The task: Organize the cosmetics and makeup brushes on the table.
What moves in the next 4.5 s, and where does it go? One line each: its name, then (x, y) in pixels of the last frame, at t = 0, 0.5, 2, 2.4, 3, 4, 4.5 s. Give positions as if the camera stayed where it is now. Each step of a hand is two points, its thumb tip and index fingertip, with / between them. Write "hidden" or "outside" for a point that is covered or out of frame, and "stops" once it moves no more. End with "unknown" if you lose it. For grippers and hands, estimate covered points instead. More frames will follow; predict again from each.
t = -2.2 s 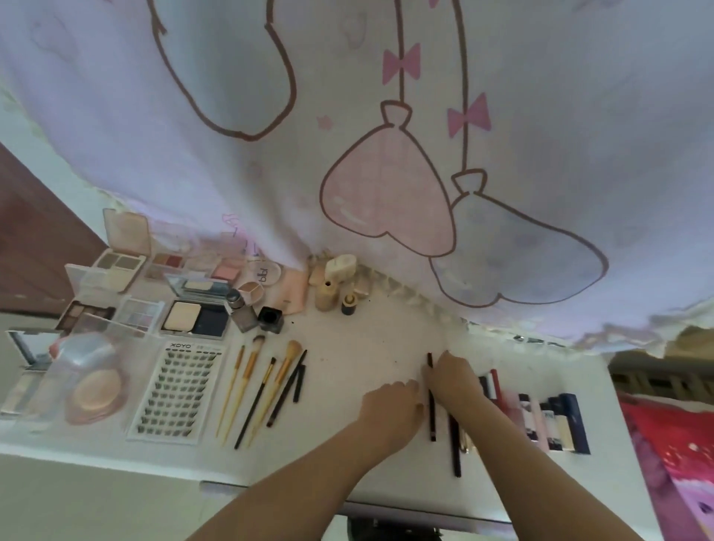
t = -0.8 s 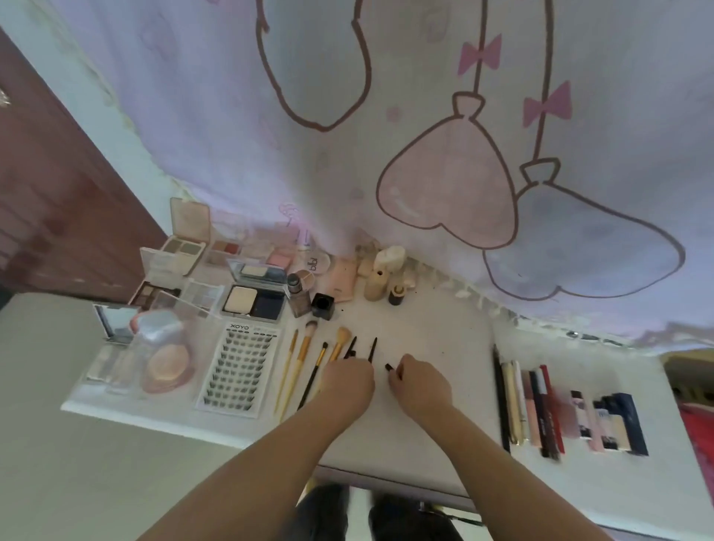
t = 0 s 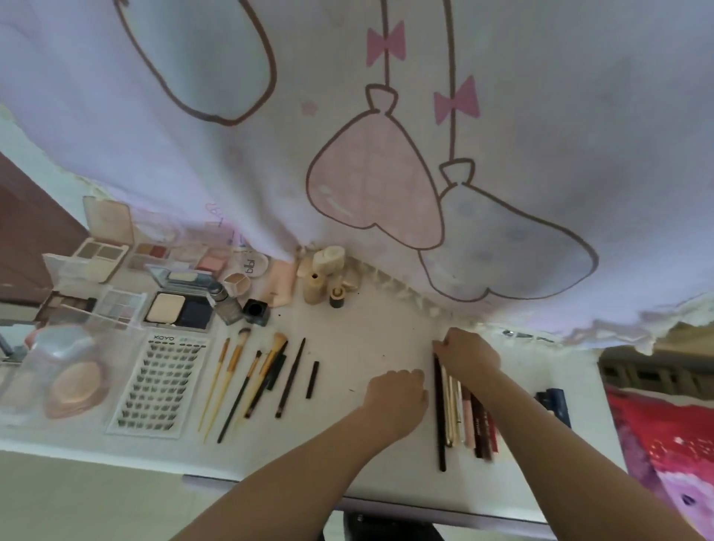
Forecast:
long black eyebrow pencil: (440, 411) (423, 402) (295, 395) stops
gold mascara tube: (450, 418) (450, 418) (450, 418) (451, 418) (397, 361) (316, 361) (331, 357)
gold-handled mascara wand: (445, 379) (445, 379) hidden (442, 383) (410, 348) (353, 351) (365, 348)
left hand: (421, 383)/(411, 380) (425, 364)/(419, 383) (382, 363)/(371, 365) (451, 391)/(433, 393) (407, 351)/(389, 363) (334, 357)/(320, 362) (350, 355)/(335, 356)
right hand: (438, 336)/(447, 344) (418, 326)/(427, 342) (426, 346)/(430, 356) (445, 358)/(452, 370) (403, 332)/(414, 347) (341, 331)/(345, 366) (357, 341)/(356, 363)

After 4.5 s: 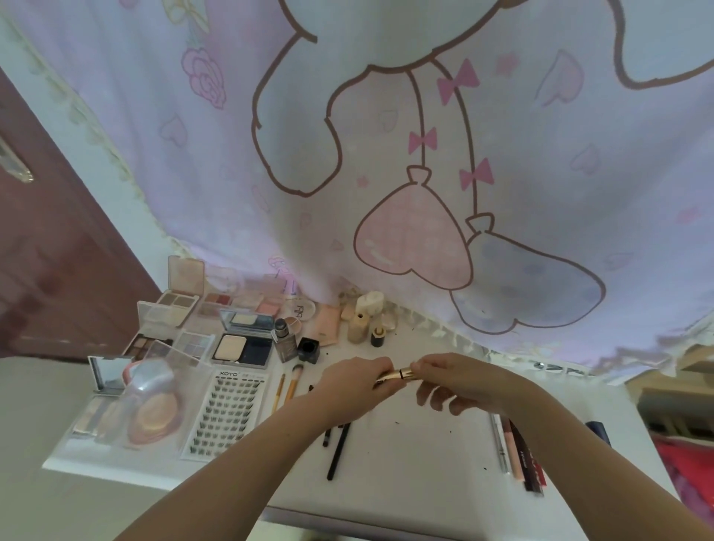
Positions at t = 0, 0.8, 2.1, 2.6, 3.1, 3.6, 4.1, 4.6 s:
gold mascara tube: (387, 377) (396, 383) (374, 419) (376, 399) (369, 416) stops
gold-handled mascara wand: (413, 374) (428, 380) (439, 392) (389, 398) (426, 406) stops
silver mascara tube: (501, 447) (501, 447) (501, 447) (501, 447) (501, 447) (479, 392) (420, 388) (395, 386)
silver-handled mascara wand: hidden hidden hidden (493, 404) (493, 404) (493, 378) (448, 381) (428, 379)
left hand: (402, 377)/(387, 381) (409, 383)/(396, 384) (379, 411)/(385, 417) (383, 398)/(365, 390) (479, 418)/(466, 414) (474, 397)/(466, 401) (421, 386)/(412, 391) (398, 385)/(390, 384)
right hand: (408, 363)/(407, 384) (421, 367)/(425, 391) (445, 409)/(435, 407) (386, 410)/(397, 420) (495, 379)/(505, 391) (488, 365)/(492, 385) (435, 365)/(434, 385) (416, 372)/(414, 384)

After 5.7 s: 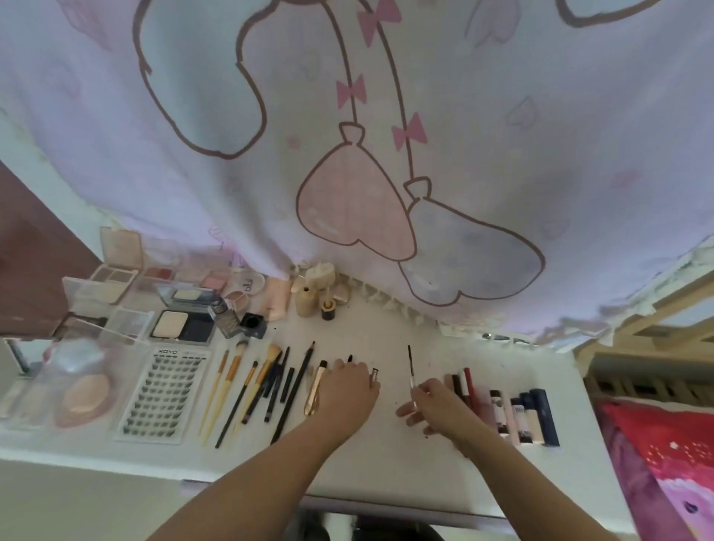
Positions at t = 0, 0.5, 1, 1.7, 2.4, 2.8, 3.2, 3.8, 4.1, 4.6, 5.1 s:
silver mascara tube: (373, 379) (341, 380) (328, 401) stops
silver-handled mascara wand: (413, 385) (341, 375) (331, 410) stops
peach lip gloss tube: (450, 385) (450, 385) (450, 385) (408, 385) (361, 370) (364, 365) (365, 362) (364, 365) (352, 365) (361, 373) hidden
brown-capped lip gloss wand: (450, 390) (450, 390) (450, 381) (420, 380) (381, 365) (384, 362) (383, 359) (380, 363) (406, 359) (396, 372) (374, 373)
left hand: (373, 376)/(359, 376) (345, 373)/(330, 366) (453, 398)/(444, 376) (406, 381)/(397, 384) (365, 363)/(359, 371) (367, 361)/(363, 366) (369, 357)/(362, 364) (369, 360)/(362, 364) (352, 358)/(344, 365) (364, 365)/(350, 376) (373, 359)/(360, 356)
right hand: (412, 387)/(410, 394) (347, 386)/(360, 397) (461, 375)/(463, 386) (409, 358)/(410, 389) (382, 350)/(379, 368) (384, 345)/(384, 374) (385, 350)/(379, 361) (382, 349)/(378, 361) (417, 353)/(418, 361) (397, 379)/(397, 394) (403, 364)/(411, 379)

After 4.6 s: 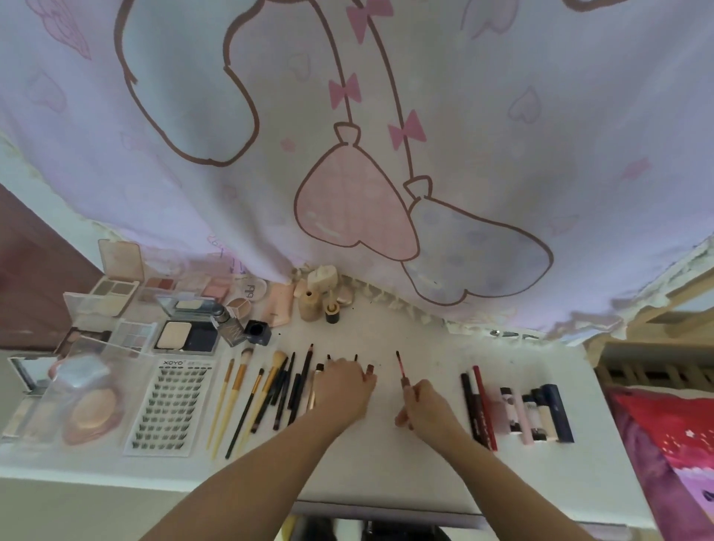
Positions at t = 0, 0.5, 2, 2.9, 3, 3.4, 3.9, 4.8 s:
peach lip gloss tube: (368, 377) hidden (358, 393) stops
brown-capped lip gloss wand: (404, 377) (382, 379) stops
black eyeliner pen: (471, 408) (471, 408) (374, 354) (389, 380) (382, 379) (369, 407) stops
black eyeliner pen cap: hidden hidden (397, 363) (406, 386) (399, 386) (399, 398) stops
dark red lip gloss tube: (481, 421) (481, 421) (481, 421) (481, 421) (481, 421) (481, 421) (459, 392) (394, 358)
white-capped red lip gloss wand: (474, 383) (474, 383) (474, 383) (474, 383) (474, 383) (474, 383) (468, 378) (415, 357)
left hand: (371, 368)/(358, 380) (380, 361)/(366, 358) (372, 350)/(364, 353) (386, 388)/(372, 389) (382, 387)/(369, 388) (455, 391)/(442, 386) (470, 386)/(448, 389) (397, 361)/(392, 360)
right hand: (405, 381)/(406, 396) (411, 366)/(419, 380) (401, 332)/(405, 364) (404, 382)/(411, 390) (396, 380)/(406, 390) (473, 357)/(473, 367) (457, 354)/(474, 381) (410, 343)/(414, 362)

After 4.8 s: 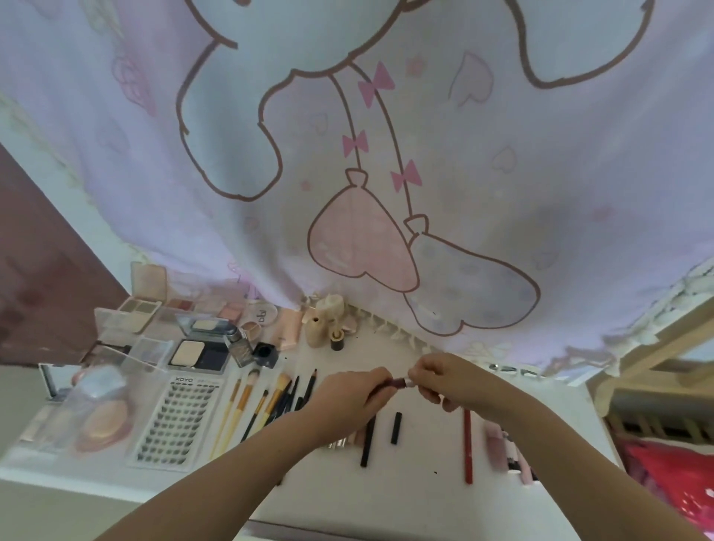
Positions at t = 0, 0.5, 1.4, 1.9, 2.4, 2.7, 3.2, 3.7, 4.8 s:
dark red lip gloss tube: (393, 384) (392, 380) (355, 389) (408, 435) (386, 426) (381, 436) stops
white-capped red lip gloss wand: (412, 382) (418, 377) (460, 388) (435, 432) (398, 421) (390, 424) stops
red eyeliner pen: (467, 445) (467, 445) (467, 445) (467, 445) (467, 445) (467, 445) (453, 404) (411, 403) (416, 408)
red eyeliner cap: hidden hidden hidden hidden (467, 407) (467, 407) (456, 393) (424, 404) (439, 425)
left hand: (394, 384)/(390, 384) (394, 380)/(390, 378) (356, 387)/(351, 389) (418, 409)/(398, 409) (395, 398)/(380, 394) (455, 415)/(444, 412) (444, 410)/(434, 411) (409, 402)/(401, 401) (418, 397)/(405, 404)
right hand: (407, 367)/(410, 386) (415, 356)/(414, 387) (466, 389)/(465, 393) (430, 440)/(436, 447) (397, 424)/(405, 437) (472, 389)/(479, 404) (452, 382)/(462, 406) (416, 389)/(418, 415) (437, 407)/(442, 424)

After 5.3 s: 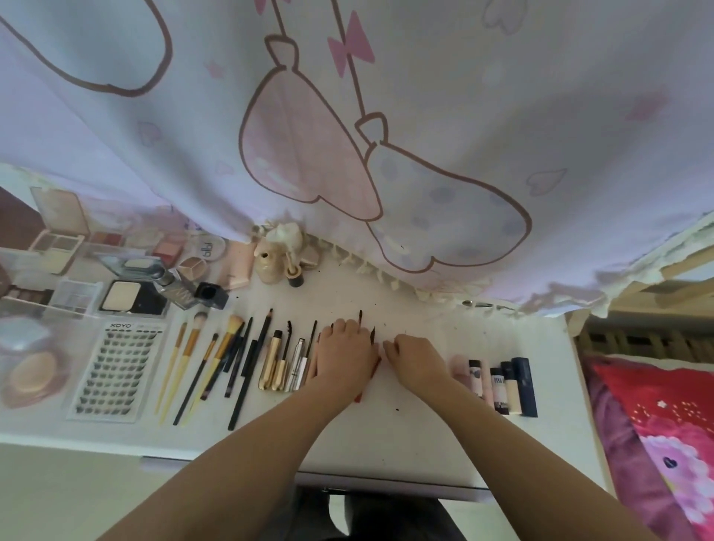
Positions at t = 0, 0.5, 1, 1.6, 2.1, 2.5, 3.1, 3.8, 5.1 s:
pink lip tint bottle: (460, 374) (460, 374) (430, 363) (387, 344) (380, 343) (380, 348) (373, 363) (389, 352) (399, 310)
pink lip tint applicator cap: hidden hidden (441, 351) (402, 339) (404, 339) (408, 339) (419, 353) (446, 359) (418, 314)
left hand: (373, 335)/(360, 330) (463, 372)/(441, 371) (431, 364)/(418, 360) (389, 329)/(393, 359) (382, 328)/(383, 357) (386, 325)/(376, 364) (383, 338)/(379, 380) (397, 342)/(391, 360) (451, 377)/(434, 368)
right hand: (387, 338)/(397, 358) (459, 343)/(461, 350) (427, 331)/(435, 360) (398, 314)/(398, 340) (392, 340)/(386, 329) (403, 318)/(393, 342) (409, 357)/(408, 352) (441, 359)/(437, 358) (445, 355)/(452, 358)

